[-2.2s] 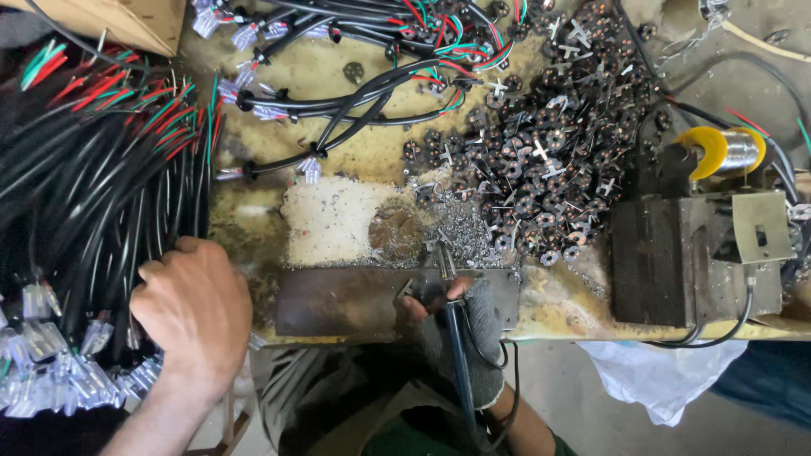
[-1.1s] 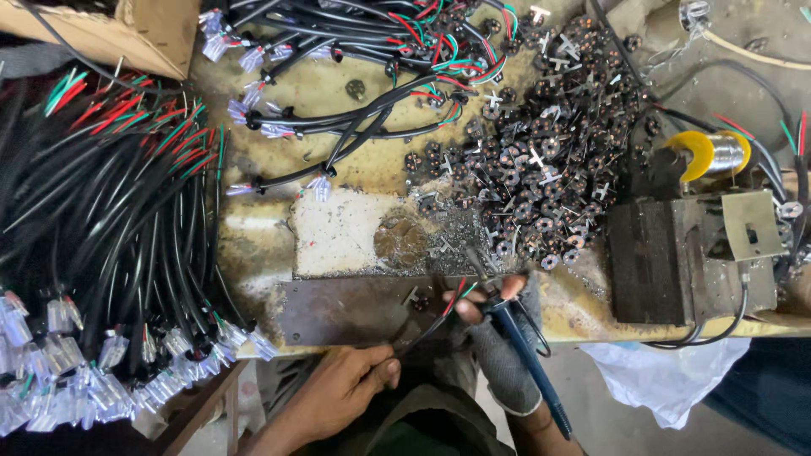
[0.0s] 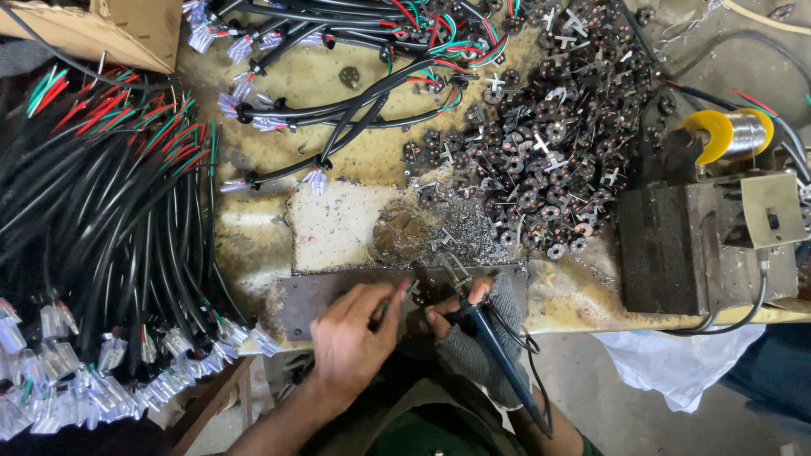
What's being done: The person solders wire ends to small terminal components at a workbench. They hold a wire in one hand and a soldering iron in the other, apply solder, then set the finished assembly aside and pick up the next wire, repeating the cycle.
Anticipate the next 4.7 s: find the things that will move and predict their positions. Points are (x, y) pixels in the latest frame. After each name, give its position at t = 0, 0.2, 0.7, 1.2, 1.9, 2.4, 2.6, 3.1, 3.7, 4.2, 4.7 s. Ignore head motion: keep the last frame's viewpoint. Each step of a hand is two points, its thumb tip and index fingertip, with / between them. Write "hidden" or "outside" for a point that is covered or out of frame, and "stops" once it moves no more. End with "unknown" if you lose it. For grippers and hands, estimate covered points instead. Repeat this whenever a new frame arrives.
blue-handled soldering iron: (487, 334) (483, 330) (476, 338) (477, 381) (469, 386) (477, 394) (490, 378) (492, 385) (493, 376) (449, 387) (441, 387)
black cable with colored wires and clear connector: (355, 339) (348, 310) (357, 336) (354, 338) (347, 342) (345, 342) (344, 345) stops
left hand: (402, 295)/(393, 292) (390, 268)/(381, 265) (414, 310)/(405, 305) (408, 310)/(400, 308) (404, 313)/(392, 311) (402, 317)/(390, 312) (400, 318)/(388, 314) (400, 321)/(387, 316) (400, 318)/(388, 313) (395, 321)/(383, 316) (395, 319)/(381, 316)
right hand: (460, 344)/(509, 331) (434, 308)/(466, 293) (441, 327)/(469, 298) (457, 344)/(462, 344) (449, 344)/(449, 351) (455, 353)/(456, 350) (467, 345)/(466, 348) (457, 354)/(465, 351) (459, 343)/(469, 334) (427, 367)/(429, 351) (435, 364)/(429, 347)

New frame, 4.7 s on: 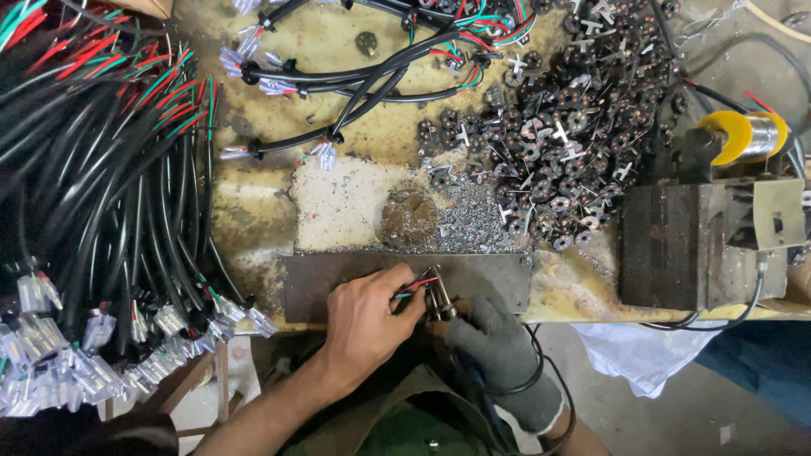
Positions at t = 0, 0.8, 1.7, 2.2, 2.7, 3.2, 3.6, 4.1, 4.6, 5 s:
blue-handled soldering iron: (465, 361) (500, 329) (515, 324) (482, 331) (488, 330) (500, 336) (509, 357) (498, 366) (499, 376) (511, 368)
black cable with colored wires and clear connector: (364, 320) (375, 326) (391, 295) (393, 334) (380, 321) (387, 323) (380, 323) stops
left hand: (422, 292)/(407, 289) (440, 294)/(434, 282) (436, 250)/(423, 260) (434, 293)/(425, 302) (436, 308)/(428, 307) (437, 294)/(425, 293) (428, 293)/(417, 296) stops
right hand: (457, 338)/(452, 321) (450, 295)/(486, 283) (459, 301)/(504, 281) (467, 297)/(468, 291) (494, 280)/(476, 294) (463, 316)/(491, 295) (470, 323)/(482, 313) (465, 329)/(476, 320) (469, 323)/(468, 332) (472, 327)/(476, 323)

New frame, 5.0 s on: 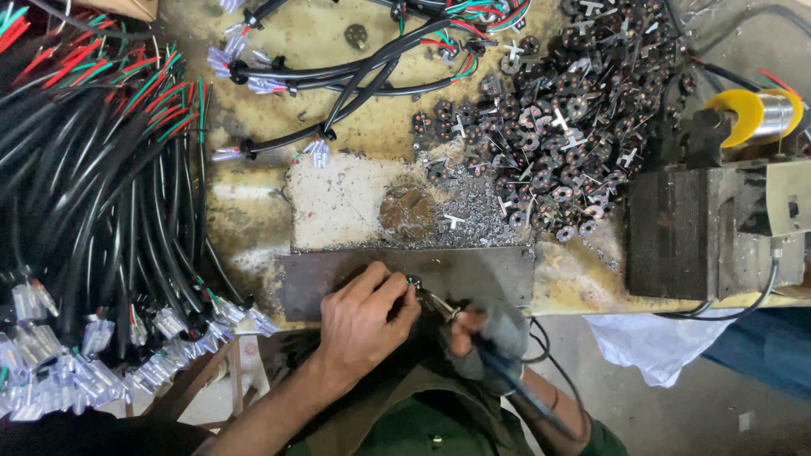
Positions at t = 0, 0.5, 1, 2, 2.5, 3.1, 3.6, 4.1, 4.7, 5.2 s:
blue-handled soldering iron: (494, 361) (481, 363) (488, 343) (485, 300) (515, 279) (482, 296) (472, 318) (471, 317) (484, 317) (508, 318)
black cable with colored wires and clear connector: (362, 319) (363, 317) (361, 318) (361, 320) (363, 318) (364, 317) (365, 321) (324, 119) (346, 55) (346, 55)
black cable with colored wires and clear connector: hidden hidden hidden hidden hidden hidden hidden hidden (194, 231) (296, 254)
small round black terminal with metal tab: hidden hidden hidden hidden (488, 259) (457, 258) (443, 282) (421, 280) (422, 273) (422, 273)
left hand: (413, 291)/(401, 292) (413, 290)/(400, 292) (412, 290)/(399, 291) (410, 294)/(396, 297) (412, 294)/(398, 296) (414, 291)/(399, 293) (414, 292)/(400, 294) (337, 210)/(366, 140) (203, 230)/(192, 248) (299, 275)/(289, 255)
right hand: (456, 321)/(461, 317) (462, 309)/(462, 318) (455, 314)/(478, 299) (493, 282)/(474, 257) (496, 249)/(506, 245) (502, 252)/(485, 260) (426, 284)/(453, 275) (426, 286)/(462, 280) (441, 288)/(475, 278) (487, 288)/(490, 271)

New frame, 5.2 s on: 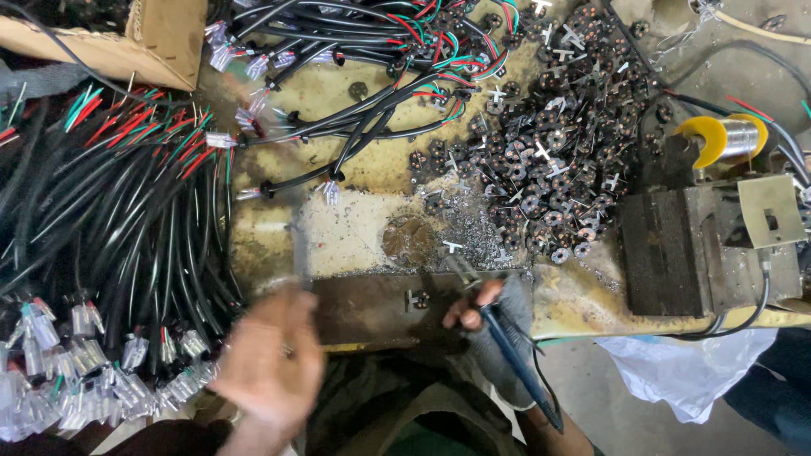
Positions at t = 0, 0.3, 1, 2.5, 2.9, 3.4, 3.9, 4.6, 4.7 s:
blue-handled soldering iron: (501, 339) (510, 334) (487, 338) (482, 330) (460, 340) (499, 360) (494, 379) (490, 384) (512, 375)
black cable with colored wires and clear connector: (302, 279) (404, 355) (366, 341) (365, 333) (357, 295) (362, 333) stops
left hand: (304, 297)/(295, 279) (425, 364)/(409, 357) (411, 322)/(414, 308) (417, 309)/(413, 298) (406, 266)/(398, 265) (418, 307)/(411, 301) stops
right hand: (479, 310)/(483, 296) (456, 312)/(493, 293) (437, 316)/(473, 299) (436, 305)/(469, 292) (456, 295)/(451, 302) (464, 327)/(476, 322) (458, 342)/(470, 341) (461, 348)/(461, 347) (473, 339)/(476, 332)

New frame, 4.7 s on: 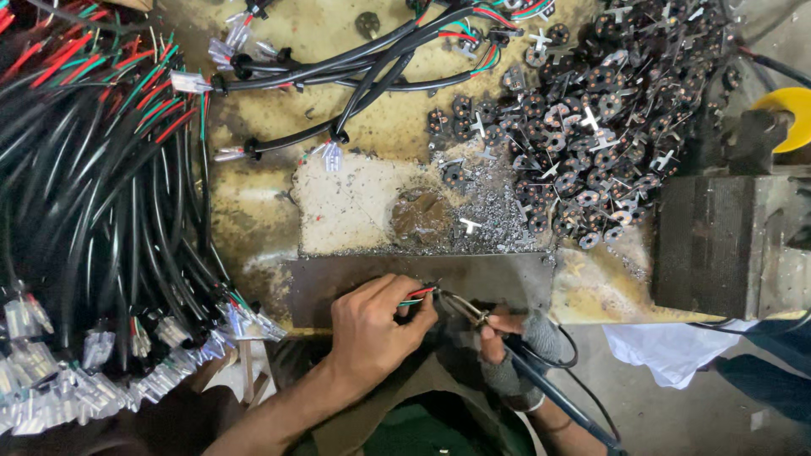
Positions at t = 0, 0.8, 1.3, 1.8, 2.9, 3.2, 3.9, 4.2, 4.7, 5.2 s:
blue-handled soldering iron: (521, 365) (512, 370) (481, 383) (500, 370) (502, 335) (502, 330) (507, 326) (502, 330) (472, 338) (482, 335)
black cable with colored wires and clear connector: (373, 324) (373, 322) (373, 323) (373, 323) (374, 327) (373, 330) (367, 296) (378, 295) (385, 336) (377, 321)
small round black terminal with metal tab: (431, 289) (431, 289) (431, 289) (431, 289) (440, 296) (445, 287) (429, 273) (433, 272) (433, 286) (428, 286)
left hand: (430, 297)/(416, 292) (429, 296)/(414, 293) (429, 296)/(416, 294) (430, 297)/(417, 295) (436, 311)/(428, 295) (427, 295)/(425, 285) (419, 252)/(406, 259) (429, 257)/(417, 265) (429, 297)/(423, 290) (428, 301)/(419, 296)
right hand: (481, 324)/(485, 317) (474, 333)/(483, 323) (460, 347)/(466, 348) (469, 326)/(474, 320) (446, 298)/(484, 289) (443, 301)/(461, 293) (448, 289)/(495, 281) (447, 301)/(487, 290) (431, 312)/(453, 296) (450, 308)/(457, 296)

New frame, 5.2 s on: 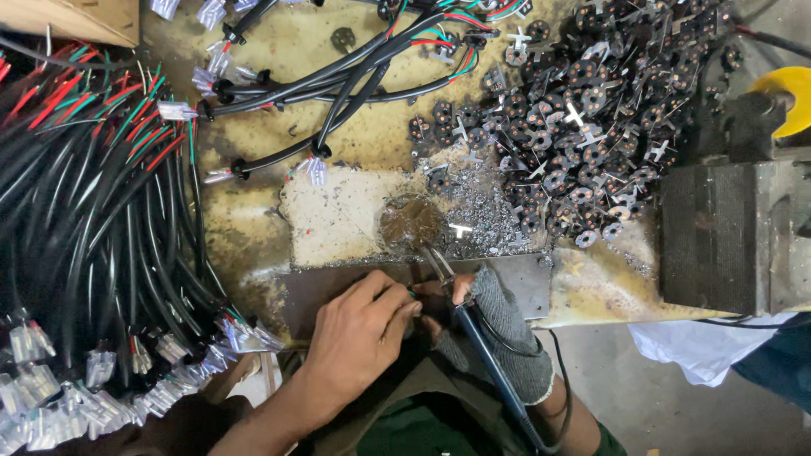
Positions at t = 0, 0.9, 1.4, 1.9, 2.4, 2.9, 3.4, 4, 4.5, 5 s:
blue-handled soldering iron: (475, 339) (499, 376) (515, 375) (509, 378) (493, 384) (509, 380) (510, 220) (480, 201) (502, 320) (501, 320)
right hand: (440, 314)/(450, 301) (463, 336)/(463, 332) (473, 322)/(479, 324) (467, 345)/(477, 334) (464, 342)/(470, 338) (470, 351)/(480, 342) (516, 171)/(506, 181) (475, 157)/(478, 153) (503, 268)/(495, 274) (453, 295)/(487, 274)

